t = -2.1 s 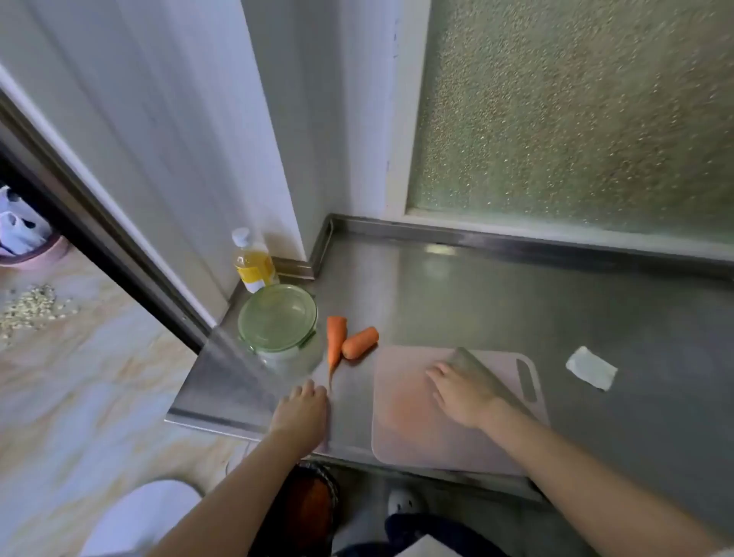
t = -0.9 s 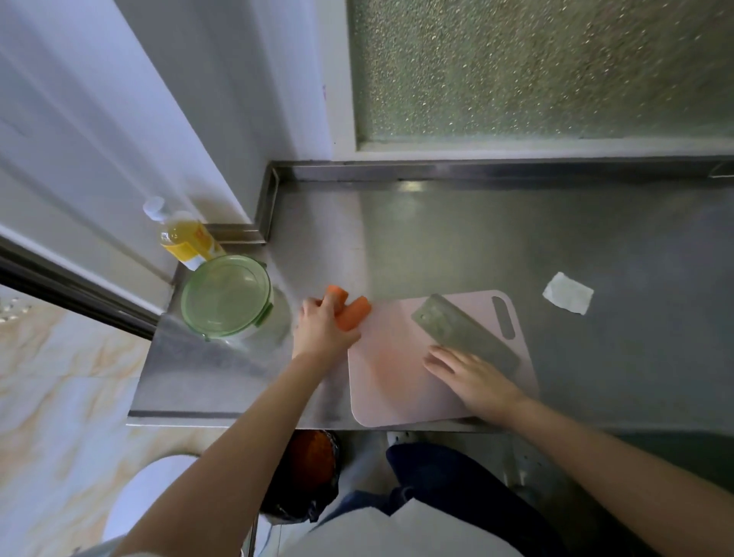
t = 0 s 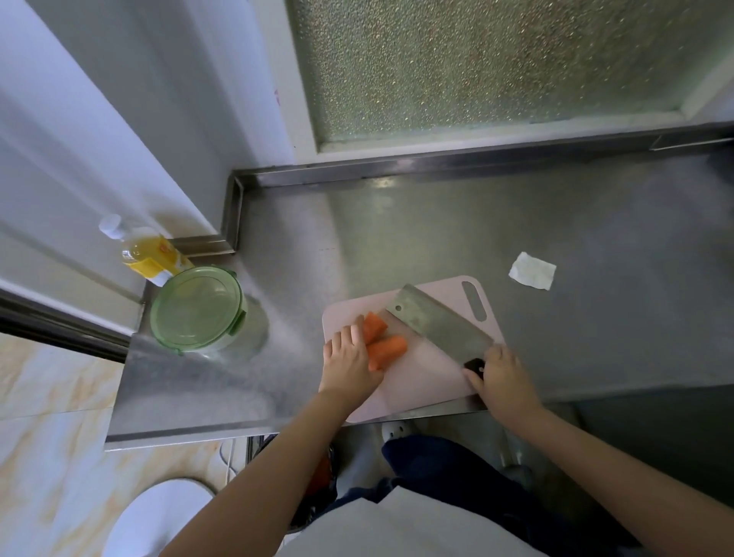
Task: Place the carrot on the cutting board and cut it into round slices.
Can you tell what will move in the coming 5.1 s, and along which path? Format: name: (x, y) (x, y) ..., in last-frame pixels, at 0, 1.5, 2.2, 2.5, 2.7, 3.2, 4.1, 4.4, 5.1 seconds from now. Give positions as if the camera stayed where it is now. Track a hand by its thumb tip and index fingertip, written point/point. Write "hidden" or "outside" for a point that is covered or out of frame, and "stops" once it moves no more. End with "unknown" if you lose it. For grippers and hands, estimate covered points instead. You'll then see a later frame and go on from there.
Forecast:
tapered carrot half: (368, 327) (360, 336) (360, 336) (360, 336) (360, 336) (360, 336) (360, 336) (365, 328) (371, 310)
thick carrot half: (387, 350) (417, 330) (410, 353) (411, 353) (412, 354) (412, 353) (417, 354) (411, 354) (411, 354)
cleaver with black handle: (444, 326) (446, 298) (428, 321) (427, 330) (426, 329) (409, 314) (409, 318) (423, 303) (437, 278)
left hand: (376, 357)/(359, 315) (430, 328)/(403, 314) (411, 359)/(410, 342) (411, 360)/(412, 346) (411, 363)/(414, 349) (409, 365)/(415, 358) (412, 356)/(415, 347) (376, 328)/(352, 301) (379, 314)/(361, 308)
right hand: (465, 382)/(487, 373) (469, 331)/(478, 370) (464, 344)/(471, 388) (460, 348)/(468, 394) (456, 344)/(464, 391) (436, 336)/(441, 376) (439, 344)/(439, 381) (450, 331)/(460, 371) (461, 306)/(469, 348)

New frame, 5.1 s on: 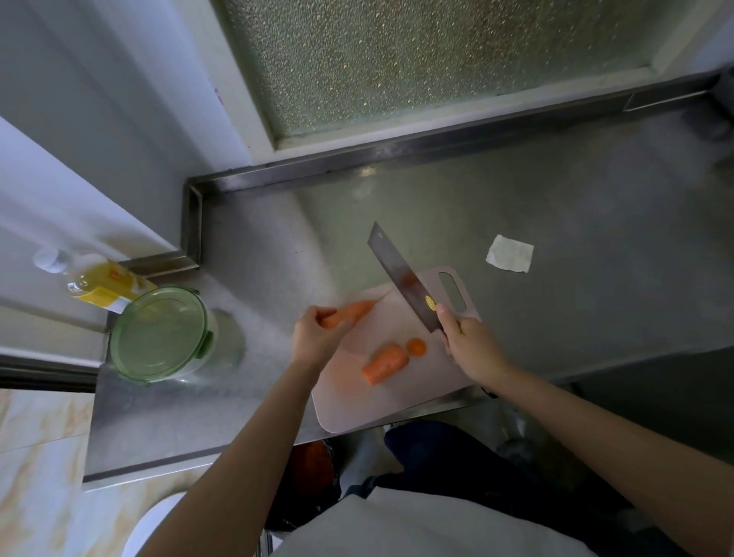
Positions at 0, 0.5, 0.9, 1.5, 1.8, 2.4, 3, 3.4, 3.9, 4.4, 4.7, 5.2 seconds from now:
tapered carrot half: (345, 315) (360, 322) (361, 322) (363, 323) (366, 320) (370, 320) (347, 329) stops
thick carrot half: (385, 363) (385, 363) (385, 363) (385, 363) (385, 363) (385, 363) (385, 363) (385, 363) (385, 363) (385, 363) (385, 363) (385, 345)
cleaver with black handle: (405, 279) (377, 294) (373, 295) (371, 295) (379, 303) (396, 287) (431, 265) (427, 254) (416, 252) (348, 288) (363, 284) (392, 285)
trimmed carrot ends: (416, 347) (416, 347) (416, 347) (416, 347) (416, 347) (416, 347) (416, 347) (404, 329) (388, 304) (274, 383) stops
left hand: (354, 318)/(335, 313) (360, 327)/(355, 316) (360, 326)/(356, 317) (363, 328)/(356, 319) (358, 321)/(355, 312) (362, 326)/(357, 305) (385, 299)/(381, 301) (425, 341)/(424, 331) (383, 306)/(391, 298) (273, 378)/(273, 373) (336, 366)/(335, 346) (387, 346)/(378, 323)
right hand: (436, 303)/(448, 346) (408, 307)/(426, 346) (401, 306)/(414, 342) (395, 305)/(408, 341) (412, 318)/(418, 343) (423, 291)/(445, 333) (455, 281)/(467, 322) (452, 276)/(457, 307) (443, 273)/(455, 316) (382, 303)/(403, 344) (394, 300)/(413, 345) (426, 303)/(439, 346)

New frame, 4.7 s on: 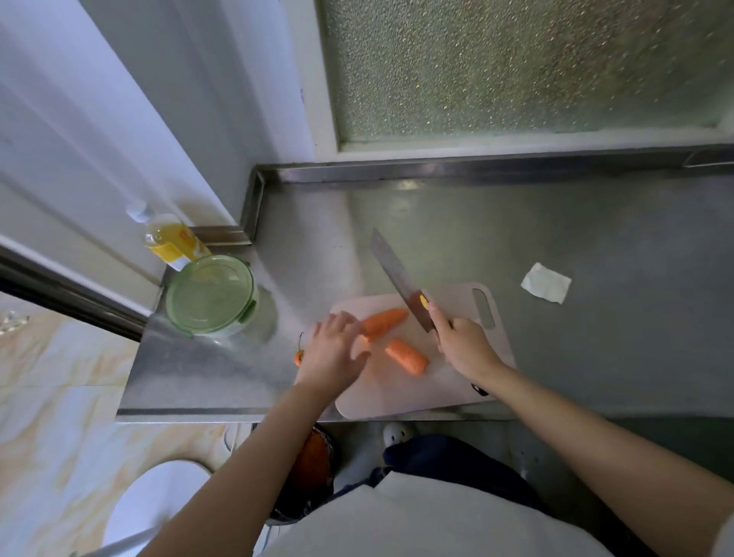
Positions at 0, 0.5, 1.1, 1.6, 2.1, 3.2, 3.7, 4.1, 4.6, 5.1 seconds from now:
tapered carrot half: (382, 322) (382, 322) (378, 312) (360, 315) stops
thick carrot half: (406, 356) (411, 344) (403, 350) (415, 347) (405, 338) (411, 339) stops
cleaver with black handle: (403, 281) (429, 288) (430, 304) (428, 309) (436, 309) (422, 315) (420, 320) (422, 318) (422, 309) (422, 309)
left hand: (362, 355)/(364, 336) (413, 347)/(408, 324) (370, 320)/(373, 306) (421, 346)/(425, 316) (410, 340)/(399, 326) (413, 342)/(411, 334) (411, 338)/(409, 324) (410, 342)/(409, 331) stops
right hand: (429, 301)/(440, 348) (458, 311)/(465, 354) (458, 325)/(465, 369) (456, 329)/(462, 369) (465, 331)/(471, 373) (452, 330)/(458, 369) (447, 342)/(456, 387) (449, 339)/(458, 384) (453, 329)/(463, 373) (452, 324)/(460, 371)

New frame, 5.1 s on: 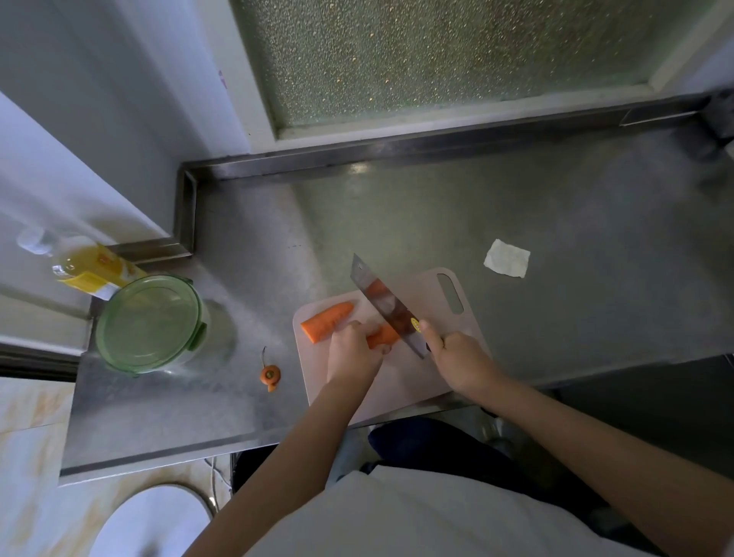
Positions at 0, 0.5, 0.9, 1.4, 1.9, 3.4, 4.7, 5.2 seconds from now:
cleaver with black handle: (389, 307) (373, 298) (389, 316) (380, 309) (385, 302) (386, 317) (390, 302) (389, 305)
right hand: (422, 319)/(435, 365) (403, 314)/(414, 349) (420, 333)/(432, 364) (411, 328)/(423, 373) (421, 318)/(437, 361) (414, 335)/(424, 379) (419, 322)/(441, 362) (417, 321)/(427, 366)

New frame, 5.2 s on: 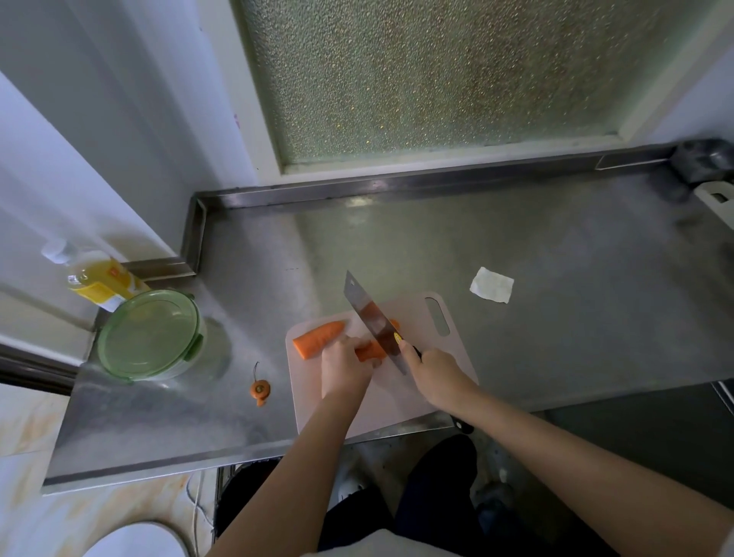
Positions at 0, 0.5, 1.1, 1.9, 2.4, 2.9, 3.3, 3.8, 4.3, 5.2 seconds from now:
cleaver with black handle: (376, 322) (367, 313) (363, 313) (374, 303) (373, 318) (368, 321) (371, 330) (364, 323) (377, 318) (383, 311)
right hand: (402, 337)/(412, 382) (391, 337)/(395, 357) (388, 342)/(392, 381) (402, 314)/(407, 356) (399, 323)/(407, 364) (391, 327)/(394, 354) (396, 338)/(400, 376) (390, 340)/(394, 383) (402, 324)/(412, 363) (410, 321)/(418, 359)

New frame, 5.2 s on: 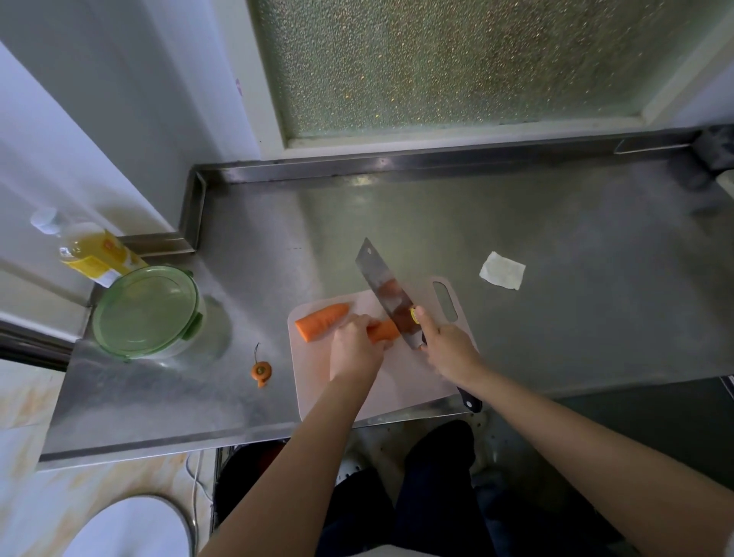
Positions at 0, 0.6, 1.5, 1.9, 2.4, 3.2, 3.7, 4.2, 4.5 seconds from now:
cleaver with black handle: (390, 294) (390, 299) (396, 317) (382, 305) (387, 302) (387, 302) (377, 294) (391, 313) (378, 304)
right hand: (418, 305)/(426, 345) (418, 311)/(432, 356) (422, 329)/(432, 377) (406, 322)/(413, 368) (414, 312)/(421, 356) (416, 316)/(427, 365) (400, 304)/(400, 325) (417, 323)/(420, 361) (402, 321)/(405, 344)

